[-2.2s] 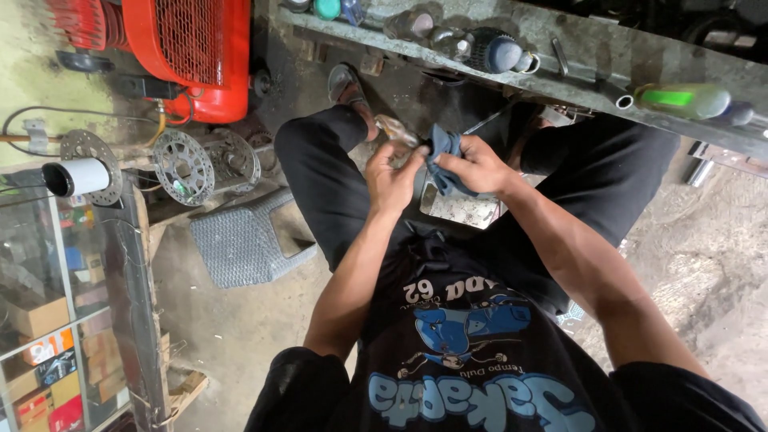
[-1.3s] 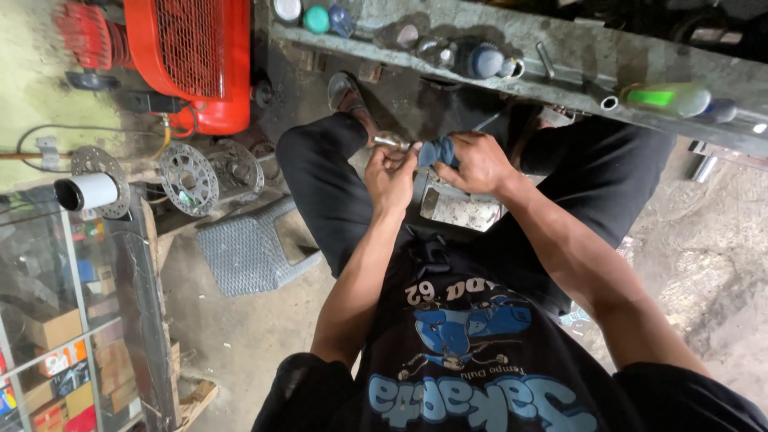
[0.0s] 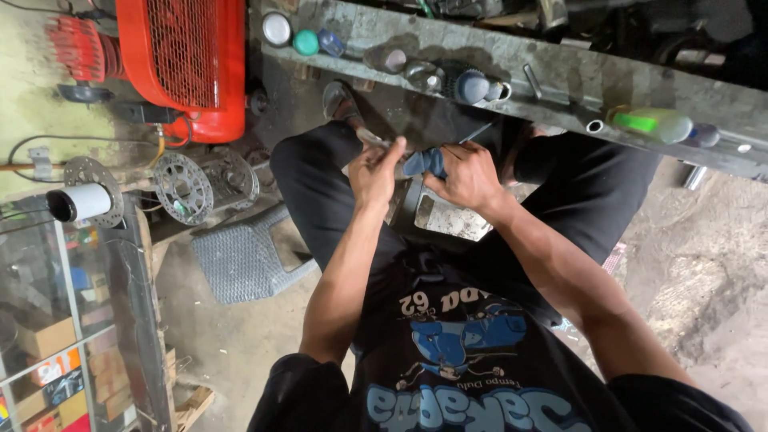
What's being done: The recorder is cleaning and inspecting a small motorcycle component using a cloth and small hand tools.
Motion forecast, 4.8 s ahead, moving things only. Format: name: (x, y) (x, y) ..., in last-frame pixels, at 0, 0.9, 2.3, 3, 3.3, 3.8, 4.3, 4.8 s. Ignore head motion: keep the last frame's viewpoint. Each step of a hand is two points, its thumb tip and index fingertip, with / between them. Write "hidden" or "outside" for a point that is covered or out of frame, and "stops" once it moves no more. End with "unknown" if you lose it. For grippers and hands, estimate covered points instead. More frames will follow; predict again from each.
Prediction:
blue cleaning cloth: (424, 163) (425, 180) (414, 207) (486, 191) (465, 220) (480, 191) (457, 188) (446, 186)
slim metal hand tool with thick end: (384, 146) (372, 163) (381, 167) (416, 180) (401, 191) (409, 185) (394, 186) (400, 170)
left hand: (401, 144)/(396, 160) (366, 158)/(367, 169) (396, 163)/(390, 169) (432, 200)/(432, 182) (414, 209)/(420, 187) (424, 204)/(423, 192) (407, 197)/(405, 173) (421, 175)/(412, 172)
right hand: (429, 179)/(439, 166) (421, 197)/(420, 186) (422, 219)/(422, 196) (483, 163)/(470, 187) (454, 196)/(463, 228) (471, 179)/(471, 184) (448, 182)/(450, 185) (438, 185)/(443, 193)

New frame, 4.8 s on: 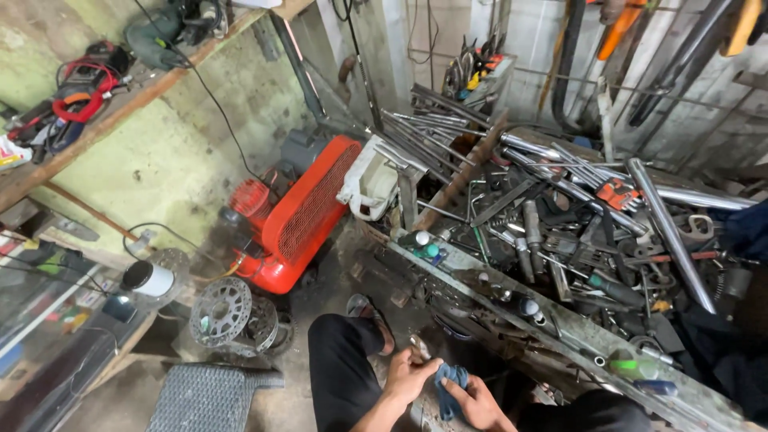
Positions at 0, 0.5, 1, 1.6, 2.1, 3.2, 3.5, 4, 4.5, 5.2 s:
blue cleaning cloth: (450, 386) (456, 381) (452, 385) (453, 376) (457, 375) (447, 368) (452, 381) (436, 391) (443, 374) (426, 372)
slim metal hand tool with thick end: (422, 352) (430, 351) (426, 353) (421, 350) (430, 347) (420, 344) (359, 315) (416, 350) (378, 322) (403, 337)
left hand: (439, 363)/(431, 358) (443, 368)/(442, 363) (440, 368)/(439, 357) (437, 359)/(433, 360) (441, 363)/(441, 353) (432, 354)/(429, 355) (373, 315)/(373, 322) (428, 368)/(423, 367) (385, 324)/(375, 335) (418, 350)/(410, 352)
right hand: (445, 381)/(445, 393) (450, 381)/(448, 387) (446, 382)/(446, 390) (447, 376)/(446, 380) (452, 376)/(450, 381) (446, 377)/(449, 373) (452, 383)/(451, 385) (437, 369)/(430, 388) (442, 367)/(438, 386) (424, 367)/(421, 383)

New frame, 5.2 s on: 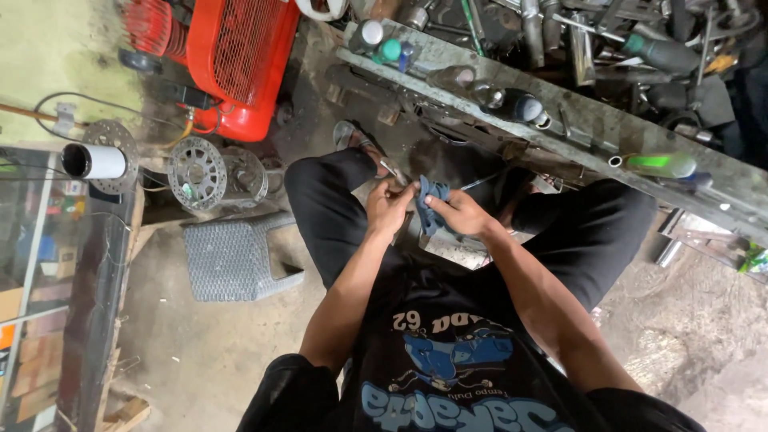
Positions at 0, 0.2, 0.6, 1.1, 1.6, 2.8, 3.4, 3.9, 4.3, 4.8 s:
blue cleaning cloth: (431, 204) (429, 207) (439, 205) (435, 191) (426, 191) (457, 164) (456, 177) (451, 175) (452, 174) (445, 183)
slim metal hand tool with thick end: (397, 175) (398, 173) (412, 174) (403, 172) (384, 165) (414, 183) (431, 183) (440, 173) (447, 165) (444, 166)
left hand: (417, 185)/(409, 188) (413, 182)/(402, 188) (418, 188)/(421, 167) (420, 184)/(413, 181) (400, 171)/(393, 172) (412, 202)/(420, 208) (430, 203)/(438, 211) (439, 204)/(444, 221) (435, 205)/(428, 207) (429, 204)/(425, 215)
right hand: (427, 200)/(429, 215) (430, 197)/(427, 208) (437, 199)/(433, 207) (428, 200)/(435, 202) (425, 204)/(431, 198) (483, 169)/(447, 157) (453, 191)/(443, 181) (451, 182)/(440, 183) (448, 182)/(436, 175) (437, 195)/(437, 178)

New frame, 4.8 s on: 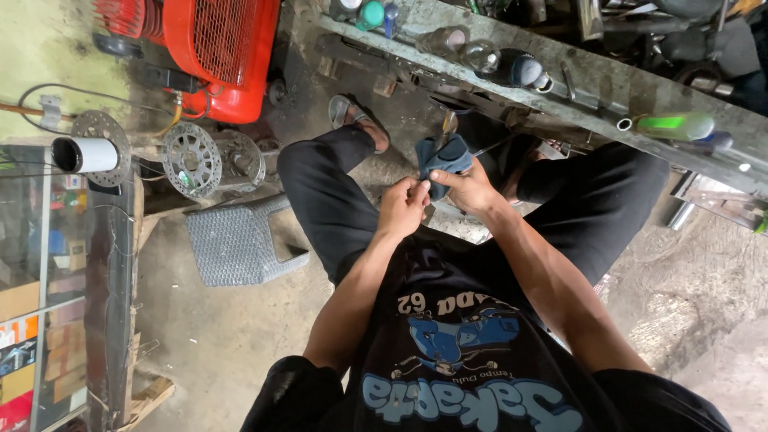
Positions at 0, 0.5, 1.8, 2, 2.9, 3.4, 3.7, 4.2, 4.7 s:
blue cleaning cloth: (443, 160) (447, 159) (450, 153) (449, 155) (465, 148) (461, 146) (459, 150) (452, 155) (468, 146)
slim metal hand tool with thick end: (442, 142) (445, 142) (448, 140) (450, 144) (448, 183) (421, 169) (419, 162) (406, 164) (394, 164)
left hand: (428, 183)/(425, 194) (433, 189)/(422, 189) (430, 181)/(439, 195) (435, 187)/(432, 195) (440, 212)/(434, 219) (401, 177)/(405, 192) (400, 161)/(403, 176) (411, 164)/(407, 166) (395, 173)/(389, 163)
right hand: (435, 173)/(434, 155) (432, 172)/(433, 158) (442, 161)/(434, 145) (454, 149)/(440, 141) (469, 132)/(449, 147) (458, 133)/(453, 129) (463, 132)/(451, 132) (447, 145)/(445, 144) (488, 127)/(455, 131)

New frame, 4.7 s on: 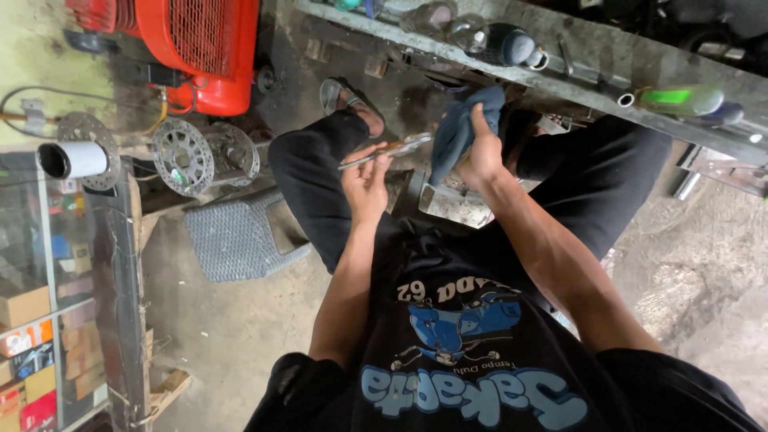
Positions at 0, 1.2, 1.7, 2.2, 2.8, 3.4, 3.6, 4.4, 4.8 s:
blue cleaning cloth: (462, 127) (453, 134) (421, 161) (439, 142) (425, 154) (430, 154) (416, 155) (414, 154) (433, 136)
slim metal hand tool with thick end: (386, 151) (379, 161) (372, 144) (387, 156) (384, 154) (370, 154) (371, 157) (377, 160) (368, 150)
left hand: (388, 160)/(381, 151) (381, 162)/(375, 157) (372, 152)/(361, 149) (396, 162)/(385, 154) (392, 156)/(383, 151) (372, 153)/(366, 153) (375, 149)/(371, 153) (378, 151)/(374, 156) (358, 149)/(356, 158)
right hand: (482, 107)/(447, 113) (438, 137)/(444, 125) (422, 171)/(418, 141) (430, 146)/(445, 123) (419, 166)/(421, 139) (418, 161)/(422, 130) (411, 172)/(407, 136) (414, 171)/(408, 139) (429, 152)/(430, 123)

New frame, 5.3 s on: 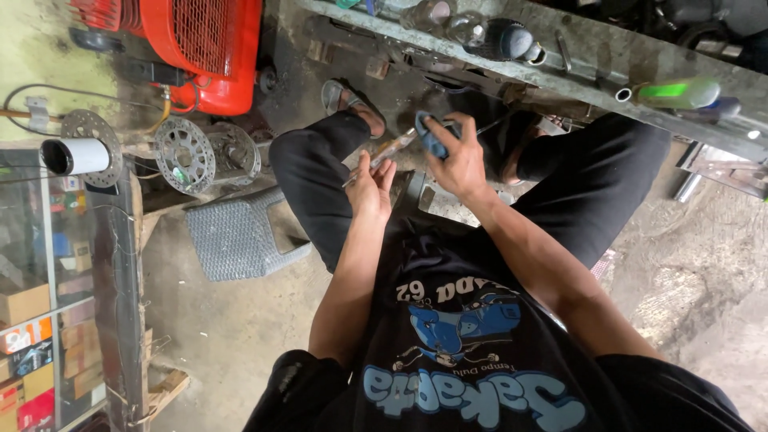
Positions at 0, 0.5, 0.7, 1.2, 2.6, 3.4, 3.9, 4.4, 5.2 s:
blue cleaning cloth: (431, 136) (431, 168) (431, 170) (433, 167) (453, 162) (442, 169) stops
slim metal hand tool with thick end: (382, 156) (394, 164) (393, 163) (400, 161) (393, 169) (409, 174) (409, 171) (409, 175) (394, 170)
left hand: (365, 154)/(370, 160) (396, 155)/(388, 163) (400, 153)/(391, 160) (402, 154)/(392, 158) (397, 185)/(395, 187) (409, 183)/(408, 184) (410, 183)/(408, 186) (408, 181)/(406, 185) (399, 177)/(389, 181)
right hand: (430, 150)/(428, 119) (429, 152)/(423, 151) (425, 157)/(423, 149) (430, 152)/(426, 147) (451, 141)/(441, 147) (439, 142)/(430, 148) (441, 141)/(432, 150) (442, 145)/(432, 152) (431, 156)/(429, 157)

